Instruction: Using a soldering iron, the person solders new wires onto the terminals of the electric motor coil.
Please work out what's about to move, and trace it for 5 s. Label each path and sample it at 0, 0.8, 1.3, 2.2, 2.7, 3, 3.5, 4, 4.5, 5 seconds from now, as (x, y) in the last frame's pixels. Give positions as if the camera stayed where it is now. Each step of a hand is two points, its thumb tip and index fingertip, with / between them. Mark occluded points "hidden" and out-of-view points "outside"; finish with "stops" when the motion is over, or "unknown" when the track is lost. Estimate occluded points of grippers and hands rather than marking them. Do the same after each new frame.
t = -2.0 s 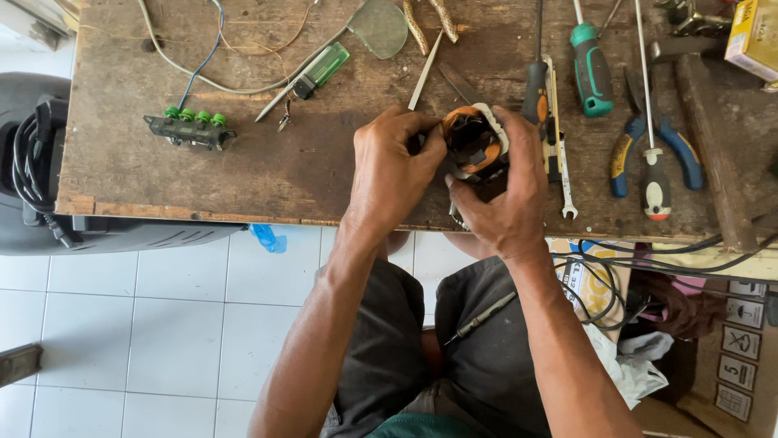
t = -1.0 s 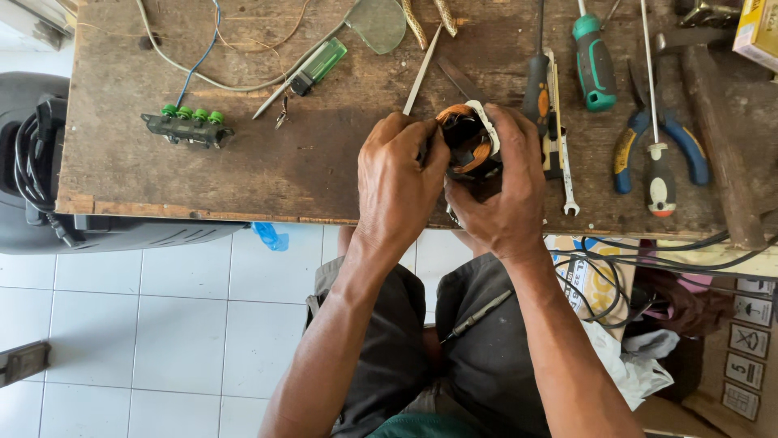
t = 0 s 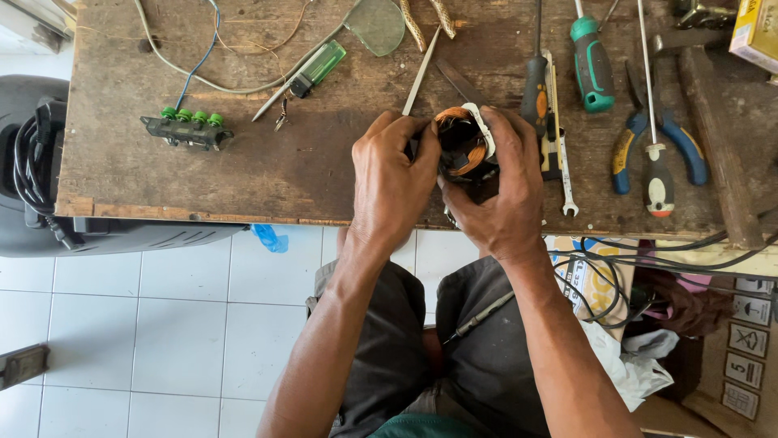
left hand: (434, 123)/(436, 128) (429, 134)/(433, 125) (433, 136)/(435, 127) (432, 132)/(438, 110) (436, 132)/(446, 124) (443, 135)/(449, 125) (441, 134)/(448, 116) (442, 131)/(448, 118) (445, 137)/(448, 131) (444, 132)/(439, 136)
right hand: (447, 172)/(487, 103) (446, 174)/(487, 108) (444, 173)/(486, 109) (457, 181)/(486, 105) (459, 179)/(485, 105) (458, 177)/(489, 106) (461, 174)/(497, 105) (461, 173)/(494, 105) (472, 177)/(491, 107) (473, 178)/(491, 107)

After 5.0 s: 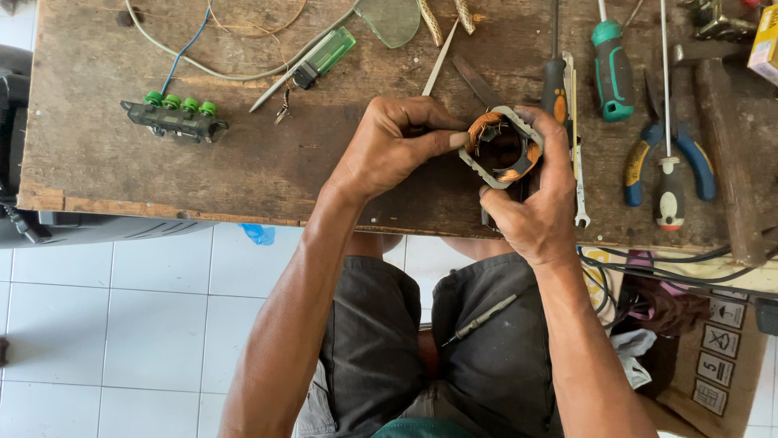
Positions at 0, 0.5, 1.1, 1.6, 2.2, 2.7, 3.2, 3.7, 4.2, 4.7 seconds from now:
left hand: (466, 138)/(459, 141) (469, 138)/(466, 133) (476, 143)/(472, 118) (471, 142)/(464, 121) (474, 145)/(458, 130) (478, 157)/(462, 112) (467, 144)/(473, 116) stops
right hand: (492, 187)/(518, 114) (489, 188)/(517, 114) (472, 181)/(513, 106) (460, 176)/(503, 114) (455, 177)/(501, 128) (469, 169)/(525, 124) (477, 169)/(538, 117) stops

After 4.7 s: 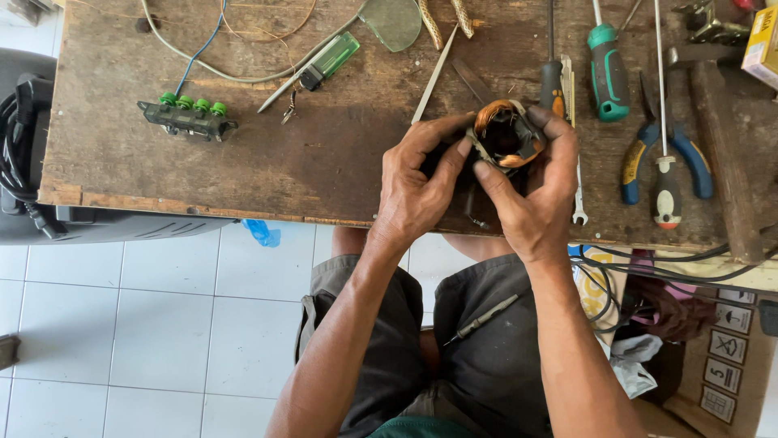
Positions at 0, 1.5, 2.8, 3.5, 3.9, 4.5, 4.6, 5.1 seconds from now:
motor stator with copper coils: (506, 137) (495, 144) (482, 149) (478, 152) stops
left hand: (469, 139)/(471, 115) (459, 132)/(464, 120) (453, 134)/(460, 119) (453, 136)/(462, 127) (453, 136)/(462, 125) (455, 139)/(464, 126) (455, 140)/(464, 127) (455, 141)/(460, 131)
right hand: (474, 164)/(530, 117) (455, 181)/(529, 124) (459, 173)/(521, 115) (442, 170)/(511, 135) (441, 175)/(503, 143) stops

